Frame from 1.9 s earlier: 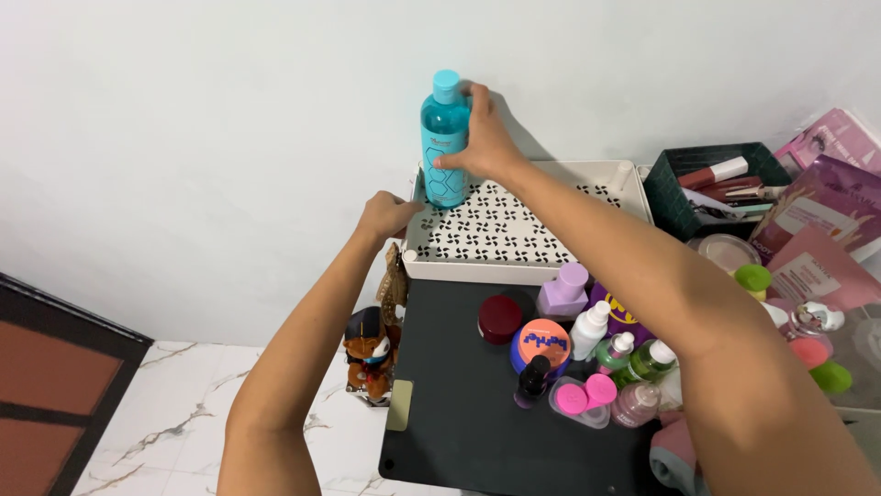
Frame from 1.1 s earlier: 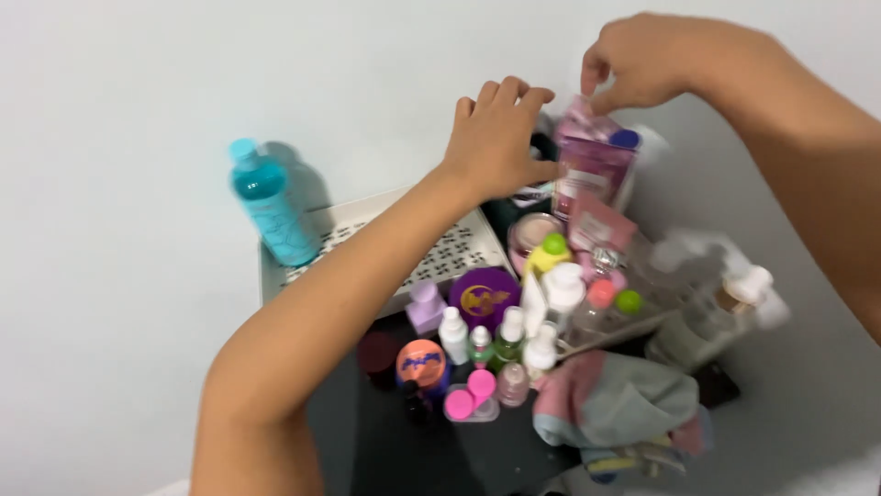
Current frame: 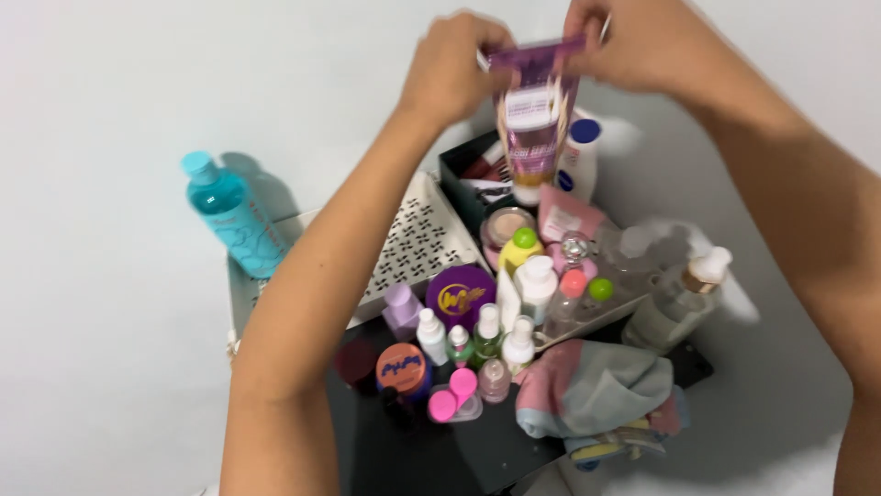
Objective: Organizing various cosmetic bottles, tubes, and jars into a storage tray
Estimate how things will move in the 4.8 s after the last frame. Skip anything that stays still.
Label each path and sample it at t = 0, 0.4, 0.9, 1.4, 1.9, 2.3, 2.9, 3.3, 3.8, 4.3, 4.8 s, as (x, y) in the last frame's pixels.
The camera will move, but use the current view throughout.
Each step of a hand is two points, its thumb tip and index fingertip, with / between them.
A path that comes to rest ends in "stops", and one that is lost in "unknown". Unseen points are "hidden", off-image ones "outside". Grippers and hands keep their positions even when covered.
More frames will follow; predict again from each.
teal bottle: (235, 219) (235, 219) (235, 219) (237, 238) (247, 234) (249, 230) (243, 208) stops
purple body serum tube: (533, 118) (353, 115) (293, 211) (281, 211) (276, 213) (270, 215) (285, 184) stops
white Nivea lotion bottle: (578, 161) (578, 161) (578, 161) (578, 161) (578, 161) (578, 161) (578, 161) (580, 159) (577, 151) (404, 111) (331, 190)
right hand: (564, 84)/(577, 66) (369, 107)/(380, 86) (309, 221)/(317, 204) (302, 222)/(308, 210) (299, 229)/(306, 211) (313, 227)/(316, 196) (576, 102)/(582, 53) (598, 166)/(602, 130) (585, 161)/(601, 130) (398, 98)/(402, 59) (333, 196)/(337, 168)

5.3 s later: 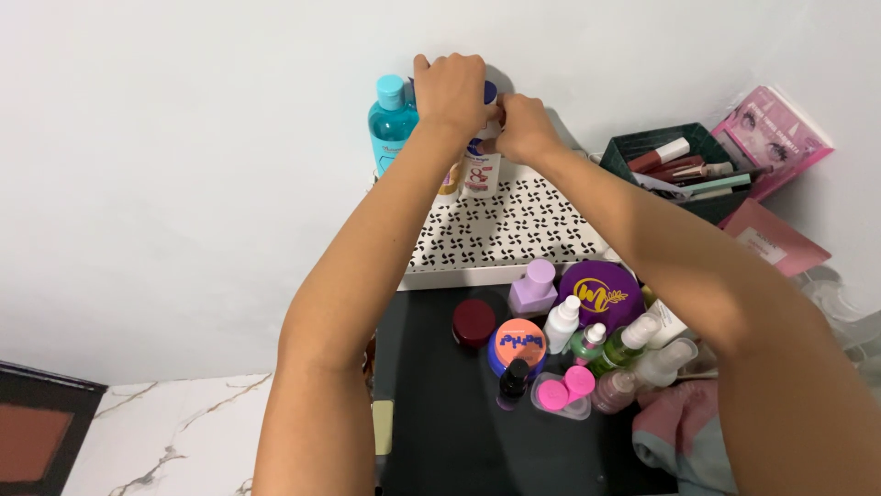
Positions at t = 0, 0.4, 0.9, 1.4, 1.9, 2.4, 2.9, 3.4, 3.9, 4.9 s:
white Nivea lotion bottle: (482, 145) (482, 142) (501, 136) (501, 136) (501, 136) (501, 136) (501, 136) (483, 139) (483, 141) (506, 111)
pink tube: (768, 241) (768, 241) (768, 241) (768, 241) (777, 244) (807, 115) (559, 129) (528, 146) (527, 147) (582, 130)
left hand: (489, 118)/(470, 95) (496, 128)/(470, 102) (568, 61)/outside (776, 245)/(784, 212) (748, 235)/(768, 214) (777, 89)/(783, 61) (520, 105)/(510, 63) (485, 106)/(488, 85) (487, 107)/(488, 87) (743, 93)/(742, 41)
right hand: (481, 153)/(494, 126) (483, 160)/(499, 127) (596, 114)/(592, 73) (844, 227)/(853, 211) (795, 264)/(807, 255) (817, 124)/(844, 103) (569, 124)/(584, 117) (541, 140)/(553, 134) (538, 142)/(552, 133) (848, 148)/(849, 132)

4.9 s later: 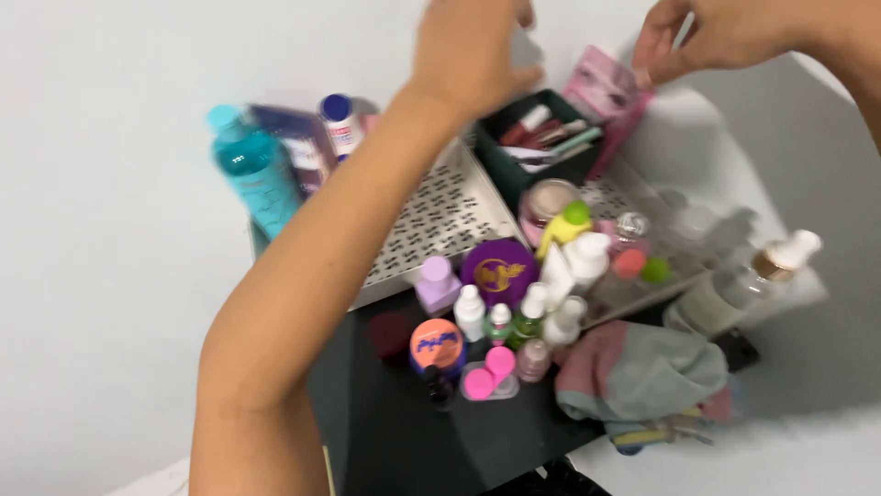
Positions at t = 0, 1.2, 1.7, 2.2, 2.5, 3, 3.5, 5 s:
pink tube: (369, 124) (369, 124) (369, 124) (411, 168) (413, 169) (395, 147) stops
clear bottle with translucent cap: (677, 237) (666, 117) (466, 104) (455, 153) (446, 149) (444, 145) stops
pink perfume bottle with silver cap: (622, 236) (622, 236) (622, 236) (622, 236) (622, 236) (622, 236) (622, 236) (643, 80)
left hand: (540, 55)/(521, 10) (665, 106)/(666, 50) (465, 76)/(447, 46) (412, 115)/(404, 102) (412, 116)/(404, 113) (411, 117)/(403, 101) (577, 140)/(566, 118) (623, 121)/(610, 87)
right hand: (643, 78)/(641, 63) (675, 94)/(693, 59) (473, 73)/(485, 44) (449, 137)/(461, 114) (440, 135)/(455, 108) (443, 126)/(454, 87) (647, 164)/(644, 149) (652, 71)/(631, 53)

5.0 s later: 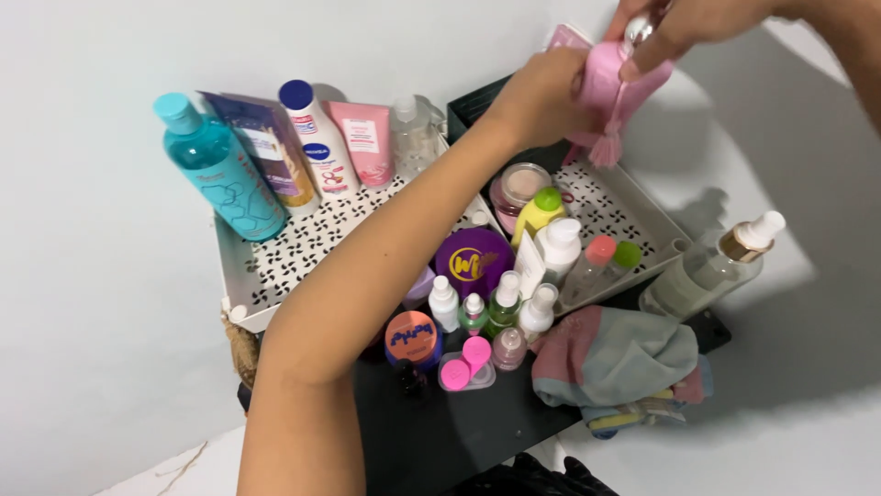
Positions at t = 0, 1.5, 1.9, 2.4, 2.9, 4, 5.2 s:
pink perfume bottle with silver cap: (619, 83) (230, 256) (230, 254) (233, 249) (236, 245) (235, 227) (235, 227)
white and pale blue bottle: (556, 249) (556, 249) (556, 249) (556, 249) (556, 249) (556, 249) (545, 122)
left hand: (600, 125)/(587, 87) (209, 274)/(195, 244) (212, 260)/(196, 238) (207, 257)/(195, 236) (206, 262)/(195, 240) (524, 202)/(525, 183) (481, 106)/(504, 83)
right hand: (632, 70)/(612, 49) (219, 263)/(183, 238) (218, 251)/(167, 232) (208, 234)/(167, 228) (222, 223)/(144, 223) (569, 217)/(574, 195) (574, 91)/(570, 62)

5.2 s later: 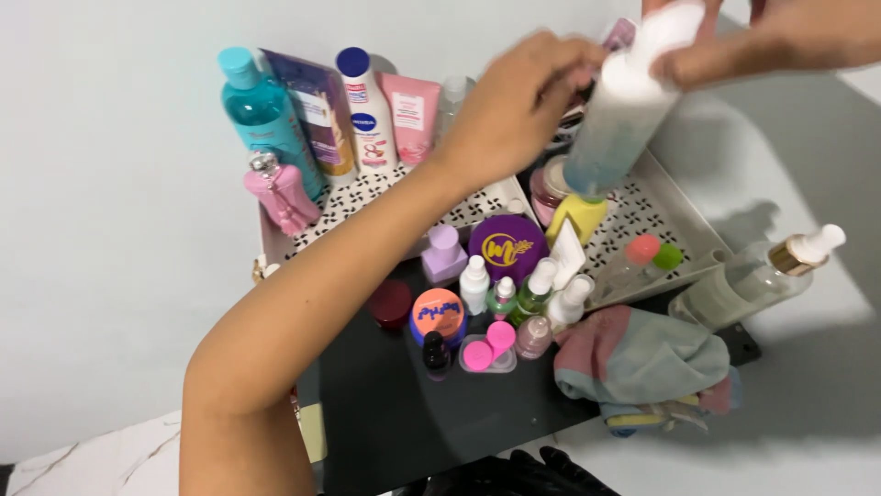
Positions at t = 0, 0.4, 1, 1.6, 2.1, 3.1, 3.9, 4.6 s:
white and pale blue bottle: (622, 110) (402, 97) (334, 178) (325, 175) (334, 174) (350, 171) stops
yellow bottle with green cap: (578, 218) (578, 218) (578, 218) (578, 218) (578, 218) (612, 200) (374, 165) (367, 168)
left hand: (573, 81)/(602, 60) (395, 97)/(363, 42) (323, 187)/(305, 167) (284, 175)/(288, 159) (374, 155)/(362, 134) (616, 195)/(601, 167) (377, 157)/(359, 132) (365, 159)/(340, 134)
right hand: (664, 78)/(661, 50) (416, 47)/(438, 23) (323, 166)/(326, 142) (310, 164)/(307, 131) (452, 121)/(465, 106) (641, 193)/(629, 166) (384, 153)/(382, 123) (373, 153)/(367, 130)

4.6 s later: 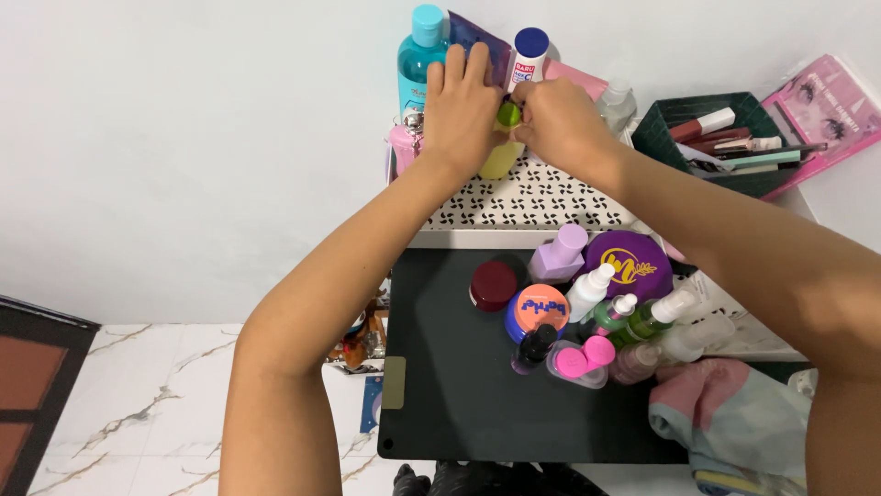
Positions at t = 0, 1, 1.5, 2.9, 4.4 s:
clear bottle with coral cap: hidden hidden hidden (789, 318) (556, 146)
left hand: (504, 139)/(490, 107) (497, 131)/(477, 95) (498, 129)/(482, 100) (817, 329)/(811, 269) (565, 121)/(567, 104)
right hand: (516, 135)/(517, 110) (513, 130)/(523, 113) (512, 127)/(526, 120) (856, 323)/(852, 306) (567, 142)/(576, 122)

